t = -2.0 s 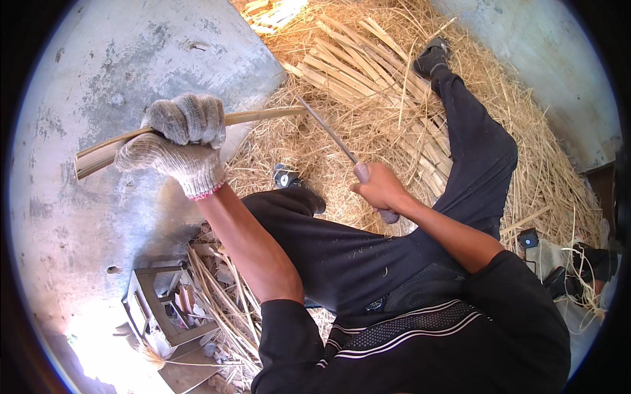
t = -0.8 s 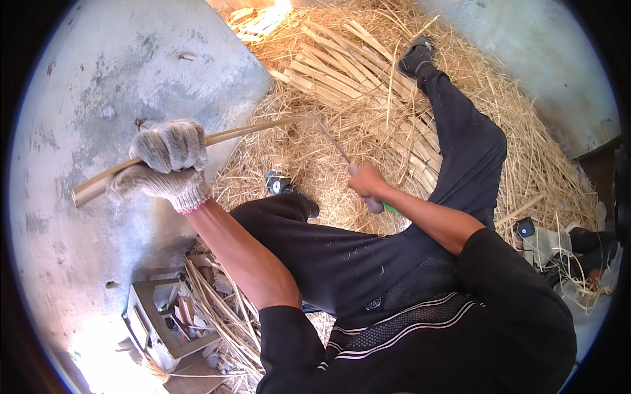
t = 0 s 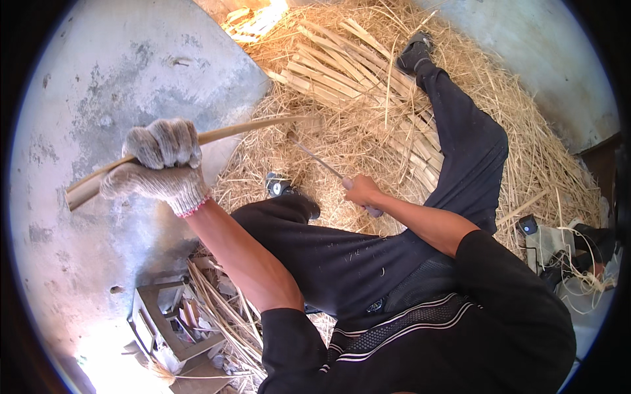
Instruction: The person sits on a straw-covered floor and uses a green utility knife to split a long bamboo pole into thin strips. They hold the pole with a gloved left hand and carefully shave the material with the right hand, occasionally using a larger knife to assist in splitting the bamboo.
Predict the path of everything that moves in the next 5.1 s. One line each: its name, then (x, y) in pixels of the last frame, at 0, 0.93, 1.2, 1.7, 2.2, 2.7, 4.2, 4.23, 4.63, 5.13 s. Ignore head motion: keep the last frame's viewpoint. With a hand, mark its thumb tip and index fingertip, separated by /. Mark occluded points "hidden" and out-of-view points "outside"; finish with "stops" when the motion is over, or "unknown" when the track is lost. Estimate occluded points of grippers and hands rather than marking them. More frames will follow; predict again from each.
long bamboo strip: (209, 137) (210, 130) (187, 142) (170, 166) (140, 168) (119, 154) (218, 216) (216, 217) (223, 228) (242, 216)
large knife with brown handle: (339, 176) (365, 173) stops
green utility knife: (394, 211) (394, 211) (378, 193) (390, 184) (331, 180) (419, 181) (228, 218) (225, 220) (251, 196) (243, 214)
left hand: (104, 198)/(153, 167) (105, 181)/(158, 143) (126, 165)/(128, 158) (97, 173)/(114, 167) (40, 187)/(53, 166) (33, 162)/(54, 147) (97, 363)/(145, 311) (94, 359)/(143, 309) (115, 355)/(161, 307) (124, 364)/(170, 309)
right hand: (350, 193)/(354, 194) (393, 207)/(393, 204) (392, 211)/(392, 209) (392, 193)/(393, 191) (385, 180)/(385, 177) (422, 164)/(417, 153) (259, 250)/(265, 236) (258, 249)/(263, 235) (266, 213)/(271, 200) (260, 249)/(274, 235)

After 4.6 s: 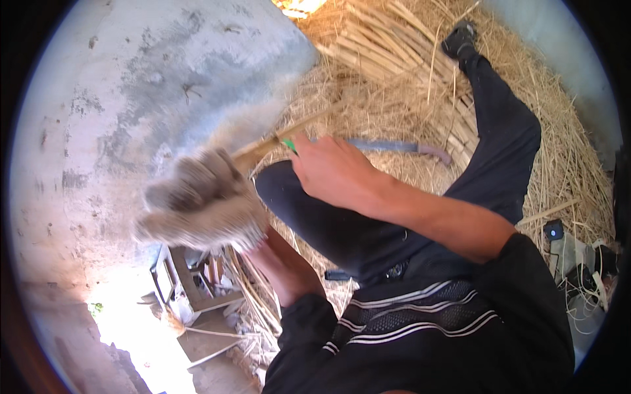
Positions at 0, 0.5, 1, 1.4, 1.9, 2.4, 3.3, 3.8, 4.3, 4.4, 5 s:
long bamboo strip: (261, 149) (279, 139) (295, 131) (304, 131) (305, 141) (311, 128) (296, 154) (295, 158) (278, 137) (273, 145) (310, 142)
green utility knife: (289, 145) (282, 160) (294, 163) (298, 161) (363, 135) (313, 157) (322, 170) (308, 173) (364, 145) (356, 140) (320, 177)
left hand: (130, 250)/(189, 217) (136, 255)/(197, 216) (149, 279)/(217, 226) (169, 298)/(228, 234) (142, 293)/(215, 240) (152, 300)/(226, 238) (176, 342)/(224, 274) (156, 300)/(197, 267) (158, 296)/(207, 190) (159, 317)/(206, 205) (178, 249)/(273, 249)
right hand: (301, 158)/(307, 149) (291, 182)/(306, 174) (301, 182)/(323, 179) (311, 183)/(325, 172) (366, 153)/(375, 148) (323, 170)/(333, 162) (329, 182)/(340, 177) (317, 185)/(330, 179) (363, 152)/(377, 152) (353, 150)/(366, 152) (325, 179)/(339, 173)

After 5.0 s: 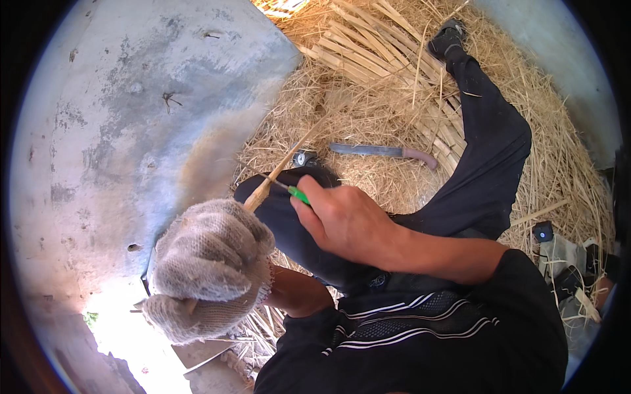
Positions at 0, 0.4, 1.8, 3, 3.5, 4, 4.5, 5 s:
long bamboo strip: (272, 177) (262, 173) (266, 161) (267, 173) (258, 184) (279, 175) (301, 178) (287, 173)
green utility knife: (297, 193) (313, 162) (287, 171) (301, 178) (285, 181) (302, 172) (296, 180) (304, 161)
left hand: (151, 297)/(240, 290) (132, 264)/(202, 277) (129, 256)/(189, 268) (134, 271)/(205, 280) (135, 265)/(180, 282) (144, 263)/(206, 284) (177, 291)/(240, 300) (152, 269)/(211, 286)
right hand: (301, 197)/(316, 189) (310, 172)/(324, 169) (289, 186)/(305, 178) (298, 193)/(312, 185) (287, 197)/(303, 189) (300, 188)/(314, 182) (298, 193)/(314, 187) (307, 179)/(319, 170)

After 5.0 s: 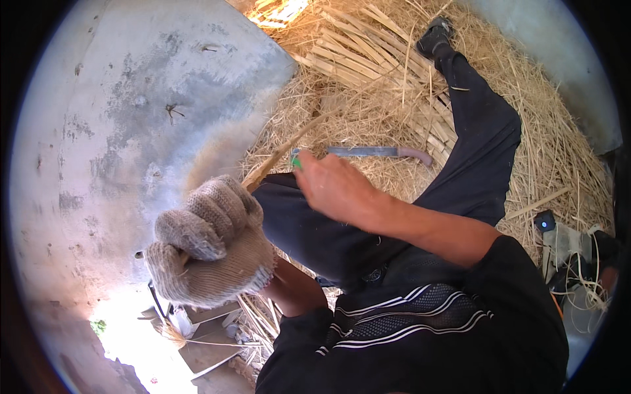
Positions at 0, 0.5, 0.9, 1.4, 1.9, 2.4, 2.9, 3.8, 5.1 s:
long bamboo strip: (268, 164) (263, 178) (269, 166) (266, 158) (258, 167) (256, 164) (254, 176) (260, 175) (230, 166)
green utility knife: (297, 162) (331, 155) (295, 167) (350, 135) (290, 172) (303, 156) (275, 201) (280, 192) (263, 174)
left hand: (160, 239)/(207, 257) (154, 253)/(200, 266) (157, 239)/(213, 255) (146, 246)/(208, 261) (156, 247)/(210, 260) (159, 250)/(215, 262) (166, 271)/(218, 278) (172, 275)/(220, 280) (104, 238)/(162, 229)
right hand: (300, 177)/(311, 169) (336, 171)/(338, 165) (296, 177)/(308, 172) (353, 145)/(361, 146) (292, 178)/(306, 172) (306, 172)/(317, 167) (280, 213)/(297, 206) (282, 202)/(297, 195) (269, 191)/(281, 180)

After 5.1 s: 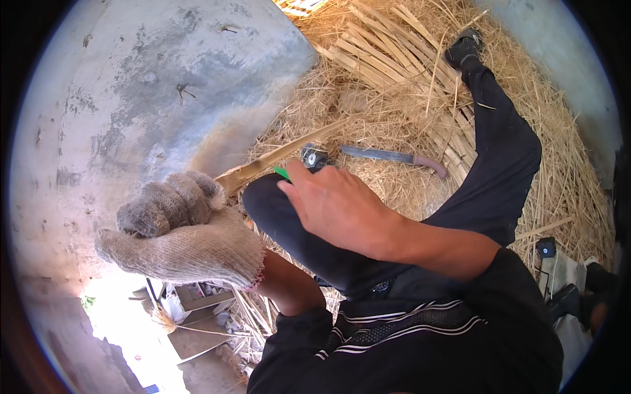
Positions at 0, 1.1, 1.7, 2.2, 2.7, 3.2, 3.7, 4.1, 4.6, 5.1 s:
long bamboo strip: (254, 168) (246, 181) (238, 161) (249, 149) (232, 164) (170, 165) (267, 122) (265, 122) (252, 129) (271, 115)
green utility knife: (282, 172) (300, 153) (328, 154) (307, 143) (390, 155) (356, 116) (319, 137) (325, 136) (314, 136) (359, 130)
left hand: (96, 248)/(167, 240) (99, 252)/(172, 247) (54, 229)/(131, 239) (89, 208)/(160, 203) (79, 227)/(146, 213) unknown
right hand: (288, 193)/(301, 182) (322, 171)/(325, 166) (340, 171)/(341, 159) (313, 158)/(326, 158) (392, 166)/(388, 159) (362, 132)/(364, 126) (333, 152)/(337, 143) (335, 155)/(338, 149) (335, 150)/(339, 144) (355, 147)/(360, 141)

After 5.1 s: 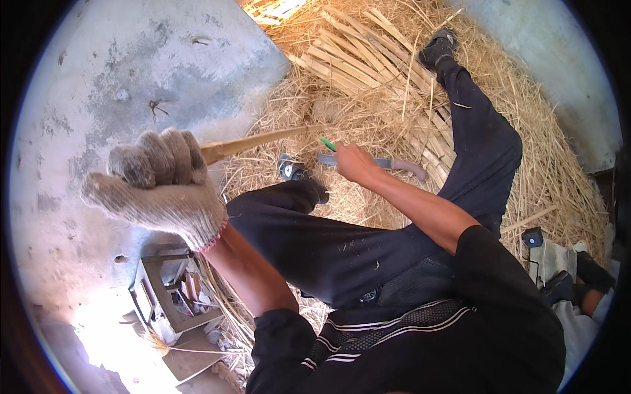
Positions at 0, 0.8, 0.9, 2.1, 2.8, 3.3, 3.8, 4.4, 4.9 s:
long bamboo strip: (232, 147) (226, 167) (229, 167) (218, 195) (216, 189) (213, 196) (220, 187) (226, 176) (189, 229)
green utility knife: (327, 144) (290, 164) (288, 169) (322, 163) (288, 167) (281, 170) (334, 150) (350, 157) (266, 188)
left hand: (82, 197)/(146, 202) (124, 231)/(182, 200) (128, 234)/(185, 203) (180, 233)/(225, 204) (162, 222)/(206, 205) (160, 225)/(205, 209) (171, 216)/(217, 198) (154, 218)/(198, 202) unknown
right hand: (325, 161)/(329, 155) (304, 181)/(315, 180) (303, 184)/(314, 183) (324, 175)/(331, 170) (299, 180)/(304, 174) (296, 183)/(302, 178) (341, 162)/(341, 155) (354, 162)/(360, 163) (277, 204)/(291, 200)

